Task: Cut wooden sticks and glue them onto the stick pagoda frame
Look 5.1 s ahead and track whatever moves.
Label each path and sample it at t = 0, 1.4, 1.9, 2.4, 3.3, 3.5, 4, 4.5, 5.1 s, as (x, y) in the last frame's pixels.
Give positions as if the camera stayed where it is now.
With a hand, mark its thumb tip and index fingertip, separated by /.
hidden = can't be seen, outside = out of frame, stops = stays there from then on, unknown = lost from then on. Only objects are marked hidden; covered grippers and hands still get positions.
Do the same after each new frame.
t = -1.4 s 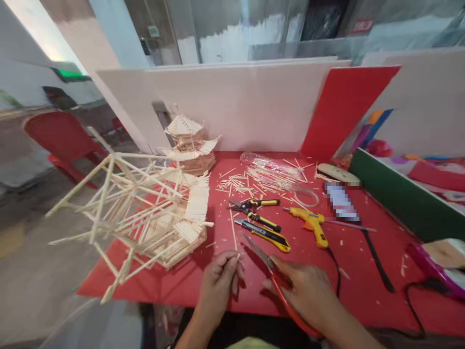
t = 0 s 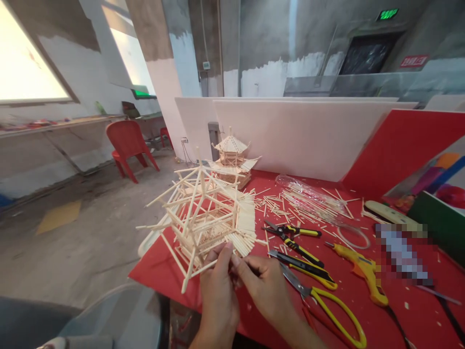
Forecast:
yellow hot glue gun: (363, 267) (363, 267) (363, 252) (363, 235) (255, 233) (256, 232) (256, 232) (256, 231) (270, 241)
left hand: (233, 245)/(227, 251) (235, 243)/(230, 244) (236, 244)/(232, 253) (233, 245)/(230, 252) (229, 249)/(228, 257) (229, 249)/(228, 256) (229, 248)/(229, 256) (228, 249)/(228, 257) (226, 247)/(227, 261)
right hand: (233, 260)/(236, 284) (332, 255)/(327, 249) unknown

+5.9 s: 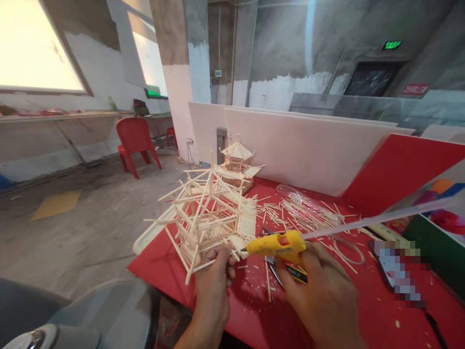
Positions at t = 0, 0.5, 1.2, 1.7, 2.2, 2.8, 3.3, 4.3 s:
yellow hot glue gun: (284, 247) (319, 264) (377, 293) stops

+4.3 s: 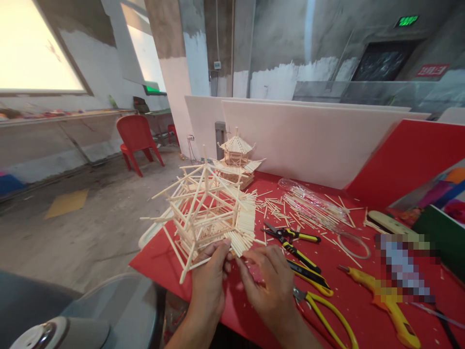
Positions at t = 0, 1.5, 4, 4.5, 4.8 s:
unfinished stick pagoda frame: (204, 214) (204, 214) (204, 214) (204, 216) (224, 212)
left hand: (230, 239)/(228, 251) (230, 240)/(228, 251) (169, 269)/(168, 274) unknown
right hand: (245, 261)/(243, 257) (247, 265)/(246, 264) (270, 259)/(273, 249) (240, 268)/(237, 238) (251, 261)/(251, 228)

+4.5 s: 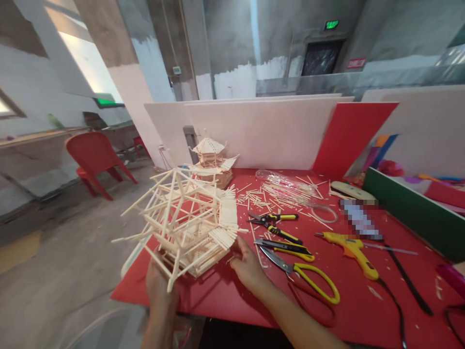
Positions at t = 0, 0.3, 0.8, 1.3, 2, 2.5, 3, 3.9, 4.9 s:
unfinished stick pagoda frame: (185, 223) (206, 214) stops
thin wooden stick: hidden hidden hidden hidden hidden (266, 248) (255, 244) (248, 234) (260, 248)
right hand: (232, 263)/(225, 236) (241, 254)/(236, 223) (300, 255)/(286, 239) (270, 213)/(270, 208) (289, 206)/(288, 212) (307, 255)/(296, 258) (273, 267)/(269, 259) (263, 244)/(259, 246) (274, 262)/(265, 256)

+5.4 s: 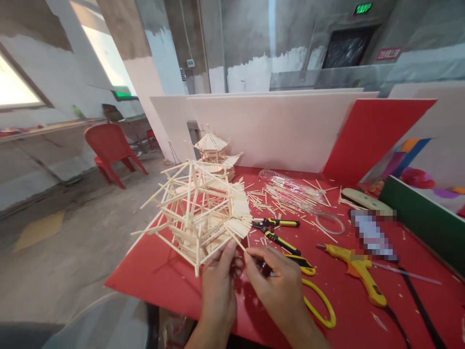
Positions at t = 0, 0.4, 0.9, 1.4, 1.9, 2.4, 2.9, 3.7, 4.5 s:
thin wooden stick: (238, 241) (236, 239) (236, 237) (236, 235) (236, 235) (236, 235) (236, 235) (236, 235) (268, 284)
left hand: (235, 242)/(236, 251) (232, 234)/(229, 238) (233, 232)/(231, 239) (233, 234)/(231, 236) (231, 230)/(232, 244) (232, 232)/(234, 242) (232, 231)/(234, 241) (231, 232)/(232, 241) (254, 294)/(264, 280)
right hand: (251, 256)/(245, 256) (247, 254)/(242, 256) (249, 248)/(246, 252) (247, 245)/(246, 251) (247, 245)/(247, 252) (248, 244)/(246, 249) (247, 244)/(246, 250) (247, 245)/(245, 249) (270, 282)/(274, 292)

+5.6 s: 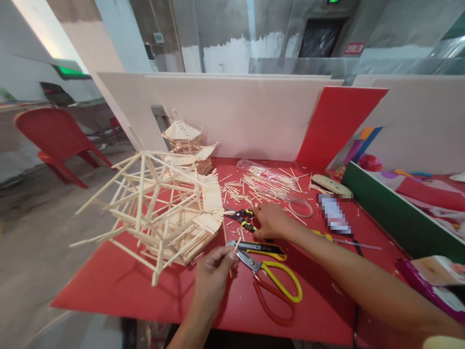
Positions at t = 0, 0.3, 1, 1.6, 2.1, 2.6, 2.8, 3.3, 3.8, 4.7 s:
black and yellow cutting pliers: (246, 219) (261, 208) (287, 265) (283, 268) (288, 269) (286, 266) (285, 267) (284, 266) (280, 236) (245, 216)
thin wooden stick: (236, 246) (240, 239) (252, 237) (261, 244) (266, 243) (265, 242) (265, 245) (252, 249) (246, 245) (228, 260)
left hand: (239, 251)/(242, 257) (242, 246)/(243, 249) (254, 244)/(255, 246) (256, 250)/(261, 263) (263, 252)/(269, 255) (263, 248)/(262, 267) (264, 251)/(259, 270) (257, 249)/(257, 259) (249, 248)/(249, 249) (230, 252)/(230, 257)
right hand: (255, 236)/(254, 219) (263, 211)/(266, 217) (312, 305)/(290, 248) (306, 308)/(284, 252) (310, 310)/(283, 258) (309, 306)/(278, 257) (309, 309)/(277, 252) (312, 315)/(276, 266) (277, 247)/(279, 251) (275, 291)/(269, 270)

